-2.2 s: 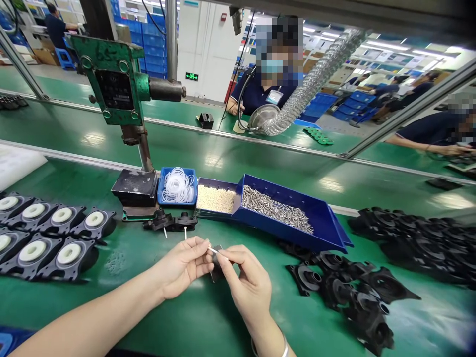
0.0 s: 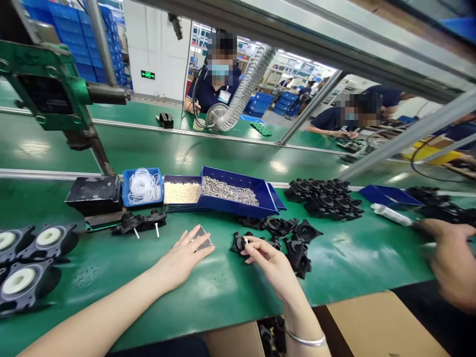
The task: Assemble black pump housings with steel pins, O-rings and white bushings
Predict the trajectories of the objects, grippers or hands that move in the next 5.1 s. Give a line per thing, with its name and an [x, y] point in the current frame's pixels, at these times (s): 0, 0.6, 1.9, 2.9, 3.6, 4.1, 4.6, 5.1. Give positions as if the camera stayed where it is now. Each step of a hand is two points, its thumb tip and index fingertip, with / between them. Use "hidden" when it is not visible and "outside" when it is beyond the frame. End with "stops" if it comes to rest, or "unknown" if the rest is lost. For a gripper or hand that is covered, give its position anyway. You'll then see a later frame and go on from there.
steel pin with white bushing: [246, 241] [229, 239] [189, 254] [177, 242] [171, 240] [166, 239] stops
black pump housing: [239, 244] [186, 256] [186, 245] [168, 233] [163, 236] [159, 238] stops
steel pin with white bushing: hidden hidden hidden hidden hidden hidden [290, 171] [217, 252]
left hand: [201, 256]/[213, 248] [199, 260]/[198, 241] [187, 243]/[195, 233] [171, 231]/[172, 216] [171, 216]/[175, 210] [192, 197]/[181, 192] [203, 224]/[196, 226] [205, 252]/[197, 255]
right hand: [249, 247]/[246, 253] [226, 252]/[222, 259] [196, 260]/[191, 261] [157, 299]/[111, 294] [259, 195]/[261, 196] [260, 194]/[258, 194] [288, 175]/[286, 171] [221, 247]/[215, 249]

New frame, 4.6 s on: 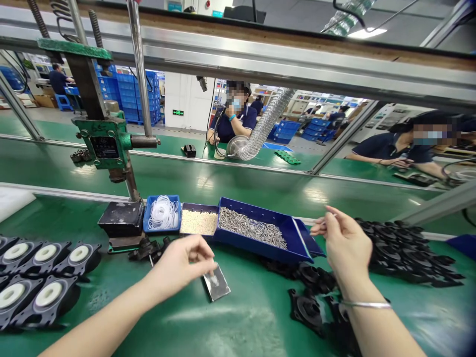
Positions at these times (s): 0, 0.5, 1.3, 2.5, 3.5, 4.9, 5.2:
steel pin with white bushing: [326, 210] [234, 298] [221, 303] [211, 299] outside [136, 339] [99, 338]
black pump housing: [306, 311] [306, 311] [306, 311] [306, 311] outside [130, 338] [98, 318]
left hand: [218, 260]/[211, 261] [219, 295]/[210, 297] [209, 281]/[204, 287] [215, 293]/[209, 292] outside/[235, 314] [114, 320]/[145, 289] [78, 331]/[110, 294]
right hand: [322, 215]/[321, 209] [238, 292]/[232, 293] [221, 310]/[218, 315] [215, 305]/[209, 316] outside [136, 350]/outside [102, 348]/outside

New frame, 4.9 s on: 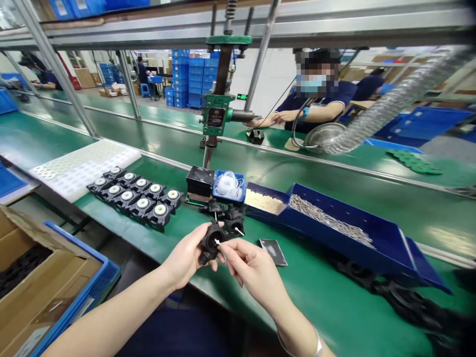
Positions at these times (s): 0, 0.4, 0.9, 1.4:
steel pin with white bushing: [218, 243] [193, 235] [197, 229] [201, 224]
black pump housing: [211, 243] [187, 225] [187, 221] [186, 218]
left hand: [209, 225]/[220, 222] [187, 223]/[196, 217] unknown
right hand: [222, 245]/[222, 262] [197, 239]/[198, 250] unknown

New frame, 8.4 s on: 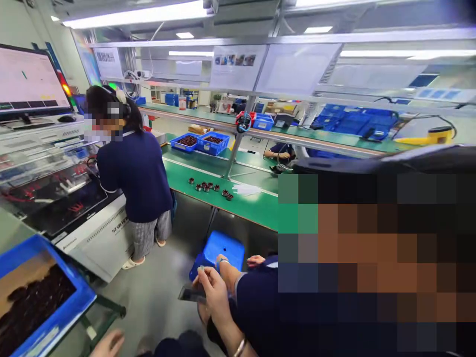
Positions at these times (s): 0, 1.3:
left hand: [140, 327]/[130, 333] [181, 86]/[183, 90]
right hand: [201, 271]/[199, 278] [202, 141]/[201, 149]

